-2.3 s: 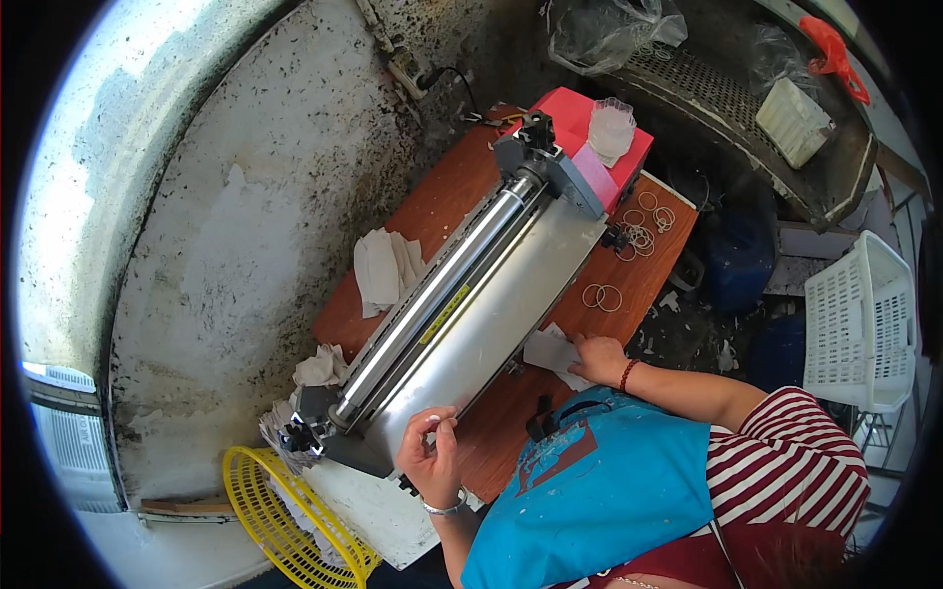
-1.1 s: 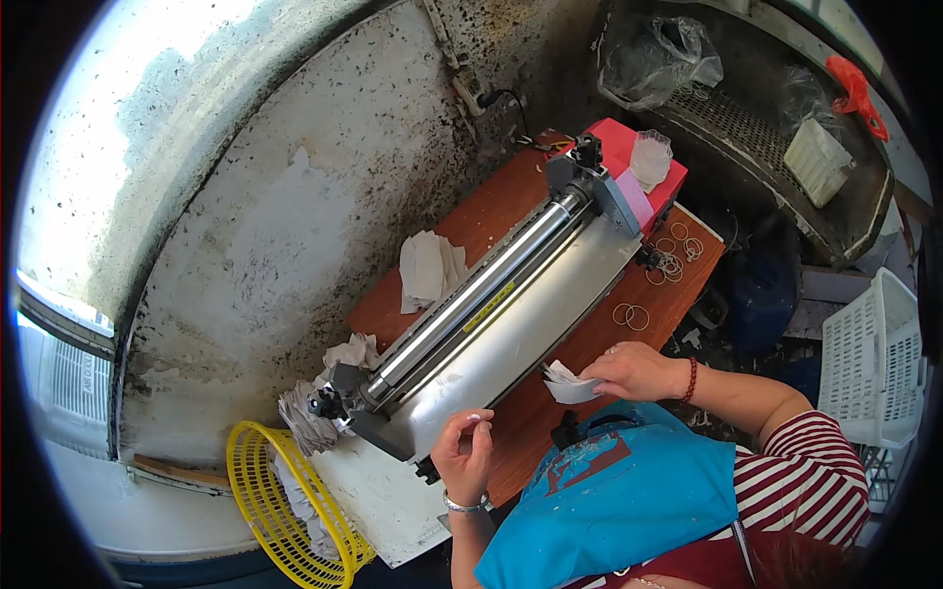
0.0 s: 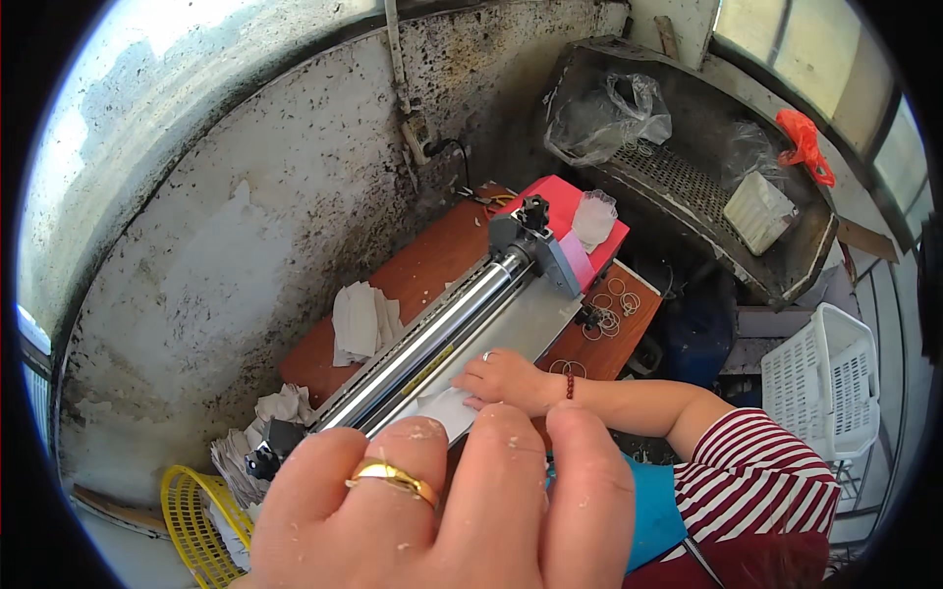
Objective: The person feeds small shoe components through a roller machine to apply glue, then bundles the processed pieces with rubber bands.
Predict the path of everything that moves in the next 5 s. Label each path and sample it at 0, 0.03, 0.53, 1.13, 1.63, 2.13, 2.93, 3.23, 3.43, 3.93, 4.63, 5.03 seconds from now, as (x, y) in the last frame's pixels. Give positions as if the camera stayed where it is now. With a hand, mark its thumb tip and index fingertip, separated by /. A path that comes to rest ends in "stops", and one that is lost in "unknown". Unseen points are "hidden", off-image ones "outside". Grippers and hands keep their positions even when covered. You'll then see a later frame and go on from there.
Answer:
stack of white shoe pieces: (446, 411) (448, 409) (454, 419) (450, 424) (448, 423) (453, 416) (452, 421) (461, 420) (464, 416) (479, 414) (461, 416) (464, 415)
white shoe piece: hidden hidden hidden hidden hidden hidden hidden hidden hidden (490, 356) (434, 302) (336, 259)
left hand: (527, 453)/(552, 423) (535, 446)/(562, 413) (565, 435)/(623, 318) outside/(372, 315) (507, 504)/(365, 257) (392, 424)/(379, 382) (475, 298)/(460, 296) (493, 277)/(482, 280) (502, 272)/(490, 280) (478, 281)/(471, 287) (408, 304)/(406, 301) (337, 295)/(336, 290)
right hand: (477, 402)/(465, 384) (475, 402)/(463, 385) (476, 402)/(466, 385) (475, 405)/(464, 387) (480, 405)/(471, 393) (495, 419)/(480, 406) (491, 417)/(490, 414) (492, 420)/(491, 416) (496, 417)/(492, 412) (532, 376)/(529, 368) (505, 410)/(496, 397) (506, 416)/(500, 408)

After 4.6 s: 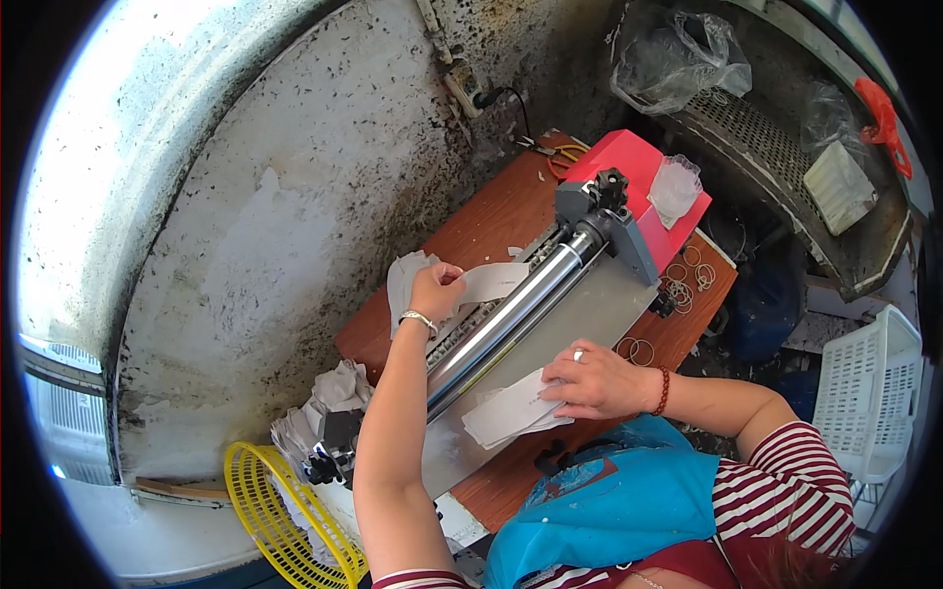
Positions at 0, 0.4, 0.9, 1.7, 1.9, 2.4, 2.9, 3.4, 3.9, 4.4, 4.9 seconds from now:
white shoe piece: (491, 281) (381, 239) (411, 290) (409, 291) (409, 291) hidden hidden hidden hidden hidden hidden
white shoe piece: hidden hidden hidden (547, 354) (539, 329) (403, 255) (408, 281) (409, 282) stops
white shoe piece: hidden hidden hidden hidden hidden hidden hidden hidden hidden (550, 358) (493, 303)
left hand: (464, 281)/(461, 277) (387, 274)/(385, 269) (412, 307)/(408, 301) (480, 306)/(480, 303) (487, 306)/(485, 304) (393, 277)/(393, 269) (412, 319)/(408, 311) (420, 318)/(413, 315) (461, 316)/(460, 311) (473, 320)/(476, 316) (481, 308)/(480, 301)
right hand: (561, 406)/(553, 393) (562, 412)/(556, 404) (558, 410)/(554, 403) (589, 358)/(590, 355) (567, 353)/(569, 347) (562, 410)/(556, 402) (561, 405)/(557, 397) (561, 400)/(556, 395) (560, 398)/(556, 389) (582, 369)/(582, 363) (551, 386)/(553, 375)

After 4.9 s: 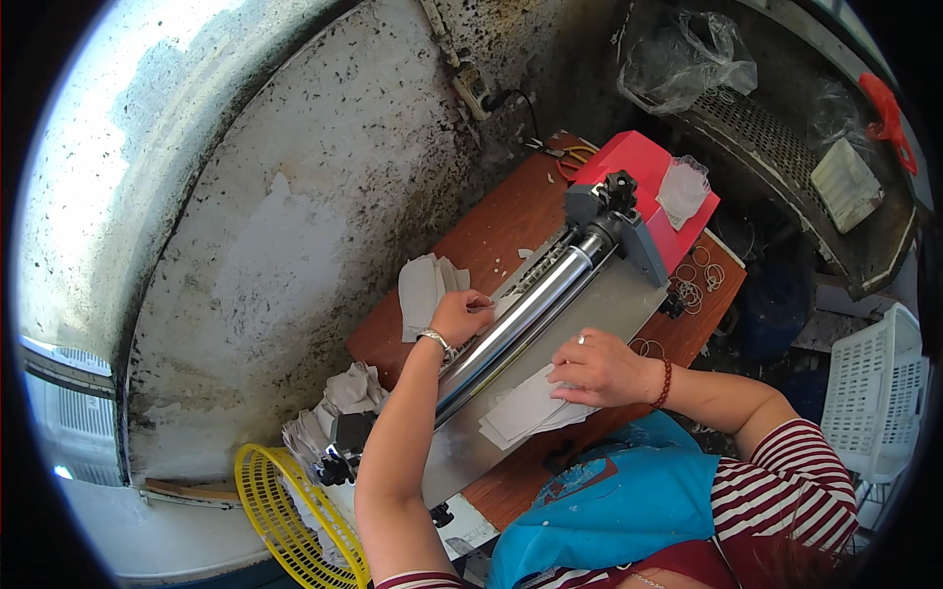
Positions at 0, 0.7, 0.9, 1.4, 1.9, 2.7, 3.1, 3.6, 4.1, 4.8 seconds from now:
white shoe piece: (502, 306) (418, 288) (416, 290) (416, 290) hidden hidden hidden hidden hidden hidden
white shoe piece: hidden (548, 377) (556, 362) (551, 351) (457, 277) (419, 288) (415, 283) (415, 283) hidden hidden
white shoe piece: hidden hidden hidden hidden hidden (536, 392) (561, 357) (497, 291) (417, 292) hidden
white shoe piece: hidden hidden hidden hidden hidden hidden hidden hidden (560, 354) (468, 262)
left hand: (490, 311)/(489, 304) (422, 321)/(420, 309) (420, 312)/(414, 298) (491, 315)/(487, 309) (430, 280)/(429, 274) (427, 326)/(426, 316) (441, 312)/(439, 303) (467, 298)/(466, 289) (422, 330)/(420, 320) (446, 281)/(442, 273)
right hand: (561, 388)/(563, 378) (583, 378)/(586, 372) (595, 366)/(601, 364) (584, 364)/(587, 364) (566, 410)/(556, 401) (577, 388)/(585, 384) (599, 361)/(607, 357) (567, 409)/(559, 395) (608, 363)/(601, 356) (573, 423)/(560, 405)

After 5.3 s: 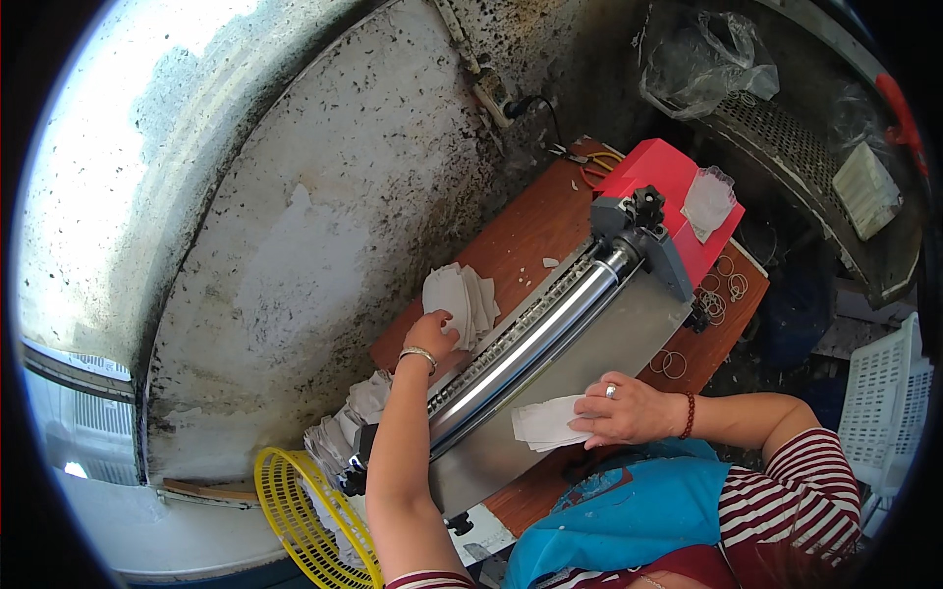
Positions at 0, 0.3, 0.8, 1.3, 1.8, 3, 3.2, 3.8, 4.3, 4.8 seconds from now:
stack of white shoe pieces: (553, 423) (552, 411) (555, 410) (556, 411) (557, 410) (569, 409) (569, 409) (565, 401) (565, 411) (562, 412)
white shoe piece: hidden hidden hidden hidden hidden (592, 373) (600, 350) (489, 278) (442, 296) (443, 302)
white shoe piece: hidden hidden hidden hidden hidden hidden hidden hidden (596, 366) (532, 313)
left hand: (455, 335)/(451, 320) (471, 336)/(467, 319) (484, 335)/(483, 317) (491, 335)/(488, 318) (496, 336)/(495, 317) (513, 324)/(514, 312) (519, 320)/(519, 306) (456, 284)/(454, 277) (449, 329)/(444, 316) (519, 317)/(514, 311)
right hand: (592, 443)/(579, 424) (594, 427)/(579, 414) (600, 421)/(591, 406) (599, 418)/(594, 410) (598, 417)/(594, 409) (633, 367)/(621, 361) (637, 358)/(627, 347) (613, 391)/(609, 378) (628, 370)/(627, 362) (598, 388)/(599, 376)

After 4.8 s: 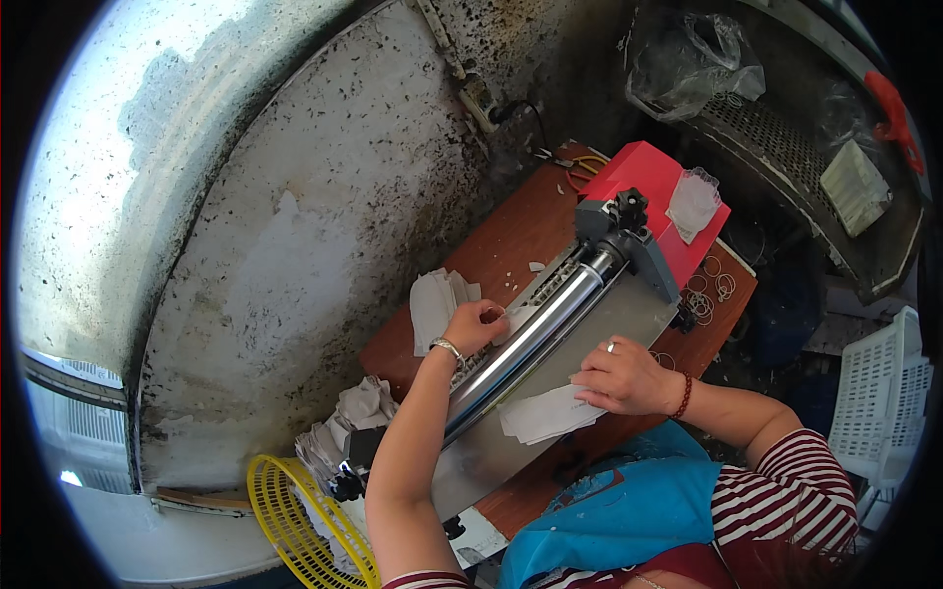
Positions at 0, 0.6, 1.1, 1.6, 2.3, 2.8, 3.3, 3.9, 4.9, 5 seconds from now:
white shoe piece: (517, 318) (429, 299) (427, 303) (427, 303) hidden hidden hidden hidden hidden hidden
white shoe piece: hidden hidden (568, 381) (514, 314) (429, 294) (426, 305) hidden hidden hidden hidden
white shoe piece: hidden hidden hidden hidden (585, 368) (519, 300) (427, 304) (427, 311) hidden hidden
white shoe piece: hidden hidden hidden hidden (549, 413) (537, 416) (566, 386) (527, 317) (430, 305) (430, 305)
left hand: (505, 322)/(500, 316) (431, 326)/(432, 314) (446, 336)/(443, 322) (500, 311)/(495, 308) (450, 327)/(443, 314) (497, 311)/(493, 303) (429, 343)/(429, 334) (516, 318)/(511, 314) (423, 294)/(441, 296) (432, 293)/(473, 284)
right hand: (585, 391)/(585, 379) (589, 422)/(581, 407) (610, 391)/(598, 383) (586, 418)/(574, 404) (621, 376)/(612, 365) (582, 433)/(566, 416) (612, 385)/(602, 379) (599, 365)/(590, 359) (596, 383)/(588, 373) (592, 398)/(583, 378)

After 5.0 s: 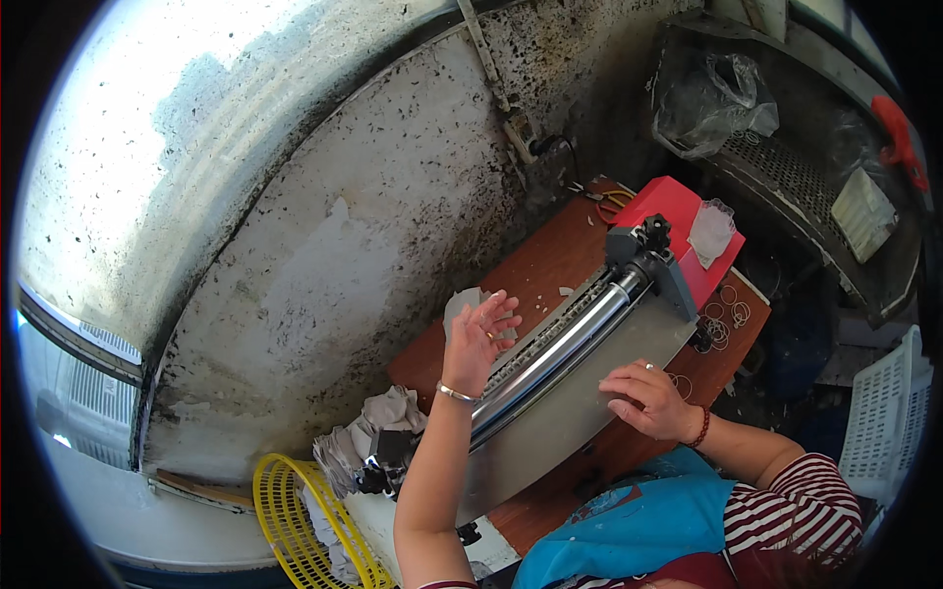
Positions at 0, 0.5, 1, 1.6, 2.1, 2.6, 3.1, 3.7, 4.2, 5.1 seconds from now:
left hand: (472, 304)/(508, 300) (640, 410)/(626, 360) (805, 412)/(800, 360) (820, 422)/(818, 374) (796, 433)/(792, 378) (812, 458)/(810, 400) (816, 463)/(809, 406) (812, 486)/(825, 439) (802, 484)/(795, 453) (806, 459)/(796, 413)
right hand: (614, 407)/(607, 387) (692, 447)/(645, 359) (825, 481)/(799, 405) (837, 459)/(813, 412) (788, 495)/(798, 438) (820, 445)/(810, 399) (827, 436)/(818, 388) (827, 384)/(813, 366) (778, 494)/(773, 466) (800, 488)/(797, 445)

